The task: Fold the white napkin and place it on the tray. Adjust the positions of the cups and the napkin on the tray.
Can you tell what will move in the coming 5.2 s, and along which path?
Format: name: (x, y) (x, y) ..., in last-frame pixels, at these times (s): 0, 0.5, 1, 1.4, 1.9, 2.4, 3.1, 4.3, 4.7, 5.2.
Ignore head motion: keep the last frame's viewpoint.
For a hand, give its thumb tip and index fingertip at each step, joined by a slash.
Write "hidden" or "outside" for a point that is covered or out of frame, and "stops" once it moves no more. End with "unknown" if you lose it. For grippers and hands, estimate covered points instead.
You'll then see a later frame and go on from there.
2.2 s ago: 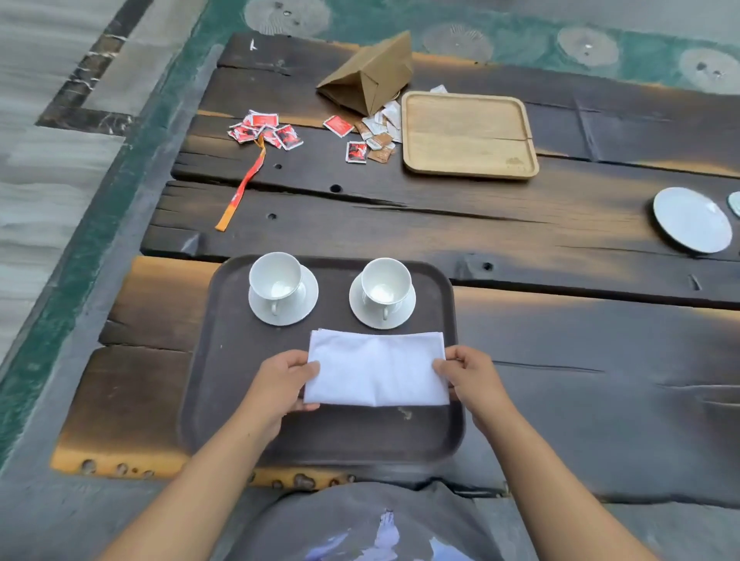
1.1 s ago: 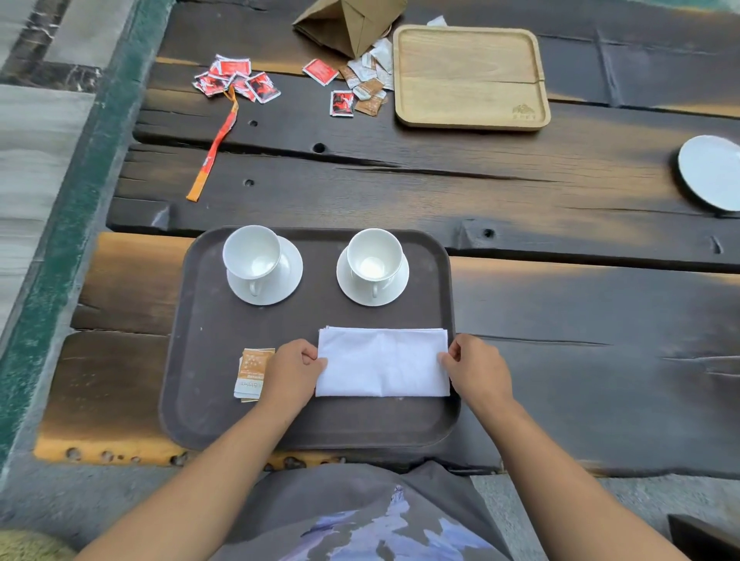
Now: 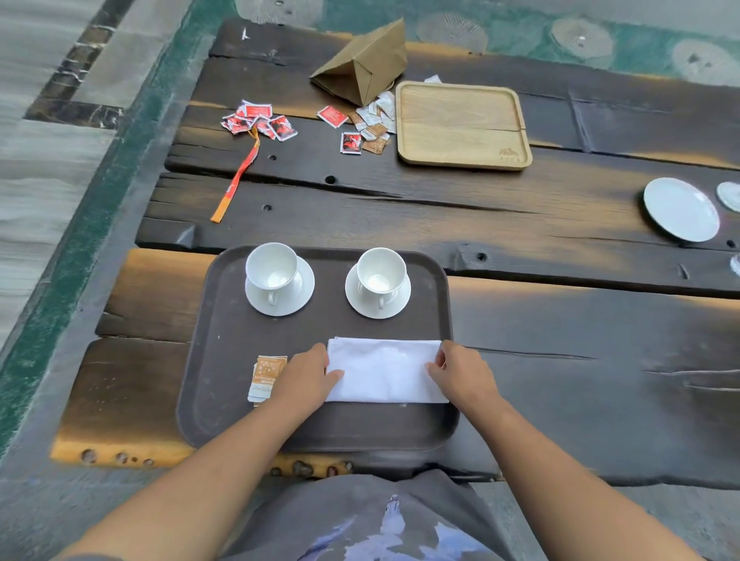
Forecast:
left hand: (336, 367)/(324, 366) (355, 352)/(351, 335) (324, 355)/(320, 327) (267, 342)/(266, 331) (241, 313)/(239, 302) (245, 289)/(238, 294) (254, 286)/(239, 293) (240, 284)/(226, 290) (246, 315)/(242, 318) (307, 330)/(311, 315)
right hand: (435, 363)/(444, 367) (409, 347)/(417, 331) (368, 348)/(373, 324) (319, 340)/(331, 323) (299, 322)/(313, 310) (308, 288)/(315, 293) (316, 287)/(317, 294) (301, 280)/(312, 293) (296, 317)/(308, 314) (348, 343)/(356, 330)

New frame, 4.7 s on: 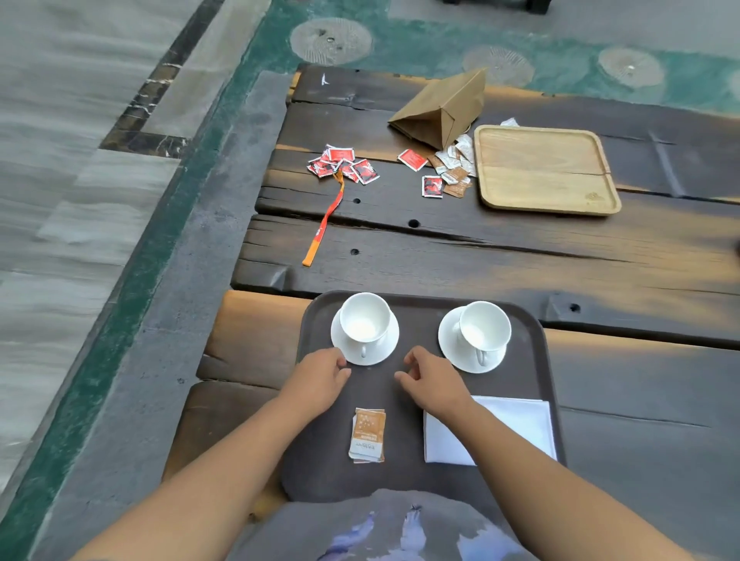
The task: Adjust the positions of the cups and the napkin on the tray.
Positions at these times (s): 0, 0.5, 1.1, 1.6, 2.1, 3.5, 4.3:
left hand: (346, 366)/(342, 369) (416, 389)/(417, 371) (451, 372)/(441, 363) (449, 354)/(440, 345) (444, 339)/(437, 337) (451, 336)/(443, 340) (468, 367)/(455, 351)
right hand: (397, 371)/(407, 368) (457, 405)/(460, 389) (514, 392)/(519, 381) (507, 363)/(514, 360) (503, 347)/(514, 352) (513, 349)/(524, 356) (513, 371)/(528, 371)

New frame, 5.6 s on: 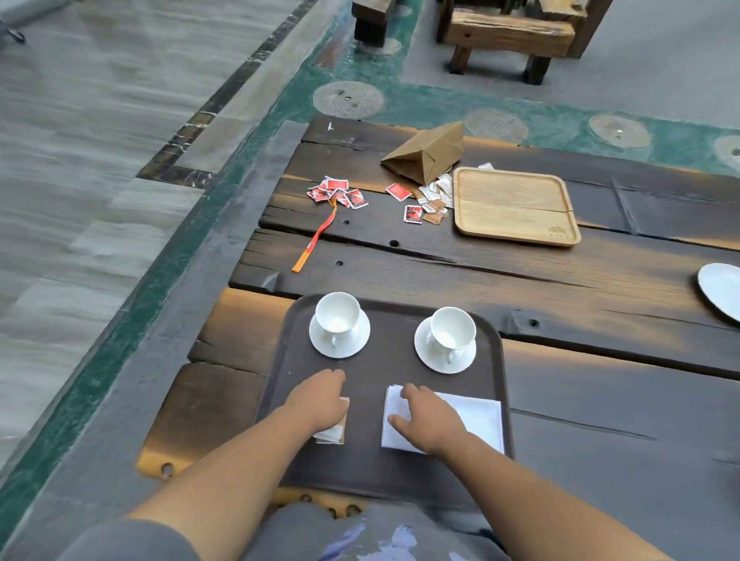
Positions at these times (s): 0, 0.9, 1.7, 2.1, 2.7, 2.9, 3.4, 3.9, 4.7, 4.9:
stack of orange and white sachets: (334, 425) (329, 417) (325, 411) (319, 407) stops
left hand: (339, 396)/(337, 387) (316, 414)/(313, 410) (314, 409)/(313, 407) (311, 403)/(308, 402) (309, 406)/(307, 402) (310, 405)/(306, 400) (309, 402)/(307, 392) (358, 405)/(355, 386) (393, 421)/(390, 393) (397, 423)/(394, 393)
right hand: (390, 413)/(402, 392) (343, 418)/(356, 417) (334, 406)/(344, 409) (329, 402)/(338, 404) (327, 402)/(338, 404) (326, 401)/(337, 403) (340, 412)/(352, 406) (387, 415)/(398, 400) (461, 427)/(467, 406) (464, 419)/(472, 402)

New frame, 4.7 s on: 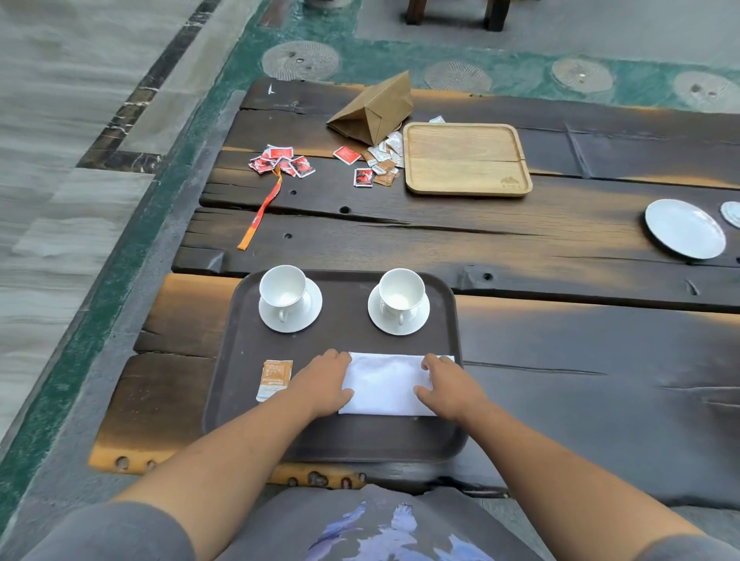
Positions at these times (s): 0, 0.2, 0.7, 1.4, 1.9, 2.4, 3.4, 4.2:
left hand: (349, 387)/(346, 361) (352, 388)/(350, 360) (352, 396)/(345, 368) (342, 396)/(337, 400) (339, 395)/(335, 402) (340, 404)/(335, 411) (392, 406)/(385, 369) (361, 412)/(361, 361)
right hand: (417, 385)/(424, 364) (420, 377)/(428, 359) (427, 368)/(433, 353) (446, 351)/(446, 351) (448, 355)/(446, 357) (450, 361)/(448, 365) (418, 411)/(418, 363) (436, 413)/(438, 359)

